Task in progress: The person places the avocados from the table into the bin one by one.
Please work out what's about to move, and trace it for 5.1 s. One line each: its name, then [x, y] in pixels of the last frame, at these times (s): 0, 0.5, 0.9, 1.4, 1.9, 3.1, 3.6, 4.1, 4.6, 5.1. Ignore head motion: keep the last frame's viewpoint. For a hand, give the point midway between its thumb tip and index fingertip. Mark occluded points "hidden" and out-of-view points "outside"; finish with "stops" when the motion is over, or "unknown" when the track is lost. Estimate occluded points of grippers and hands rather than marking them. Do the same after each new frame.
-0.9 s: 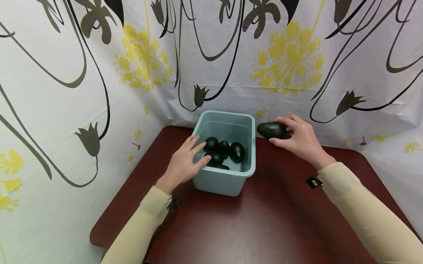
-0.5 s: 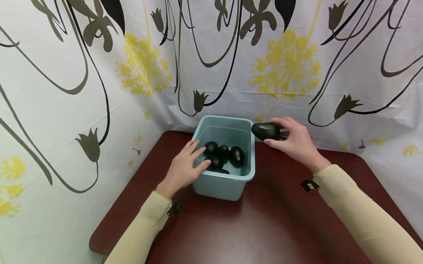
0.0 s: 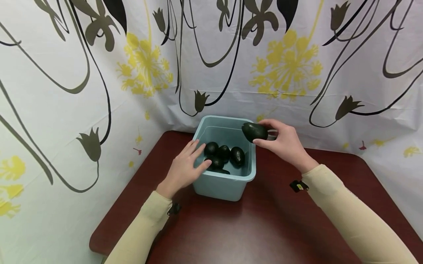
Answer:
dark green avocado: [254, 132] [246, 129] [244, 130] [234, 167] stops
dark green avocado: hidden hidden [285, 142] [285, 142] [285, 142] [285, 142] [285, 142] [285, 142] [285, 142] [273, 142]
right hand: [260, 133] [252, 130] [250, 130] [253, 132] [276, 127] [293, 138] [294, 138] [291, 140] [287, 143] [274, 143]

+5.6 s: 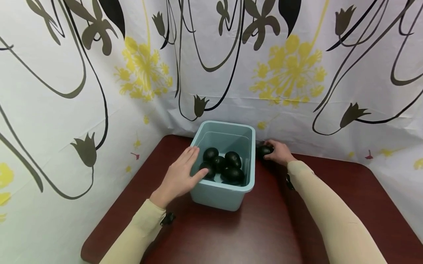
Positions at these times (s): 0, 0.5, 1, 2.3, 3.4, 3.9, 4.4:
dark green avocado: [264, 151] [269, 157] [279, 156] [288, 141] [269, 132] [251, 134] [241, 137]
right hand: [268, 151] [272, 155] [281, 155] [291, 140] [274, 131] [255, 133] [243, 137]

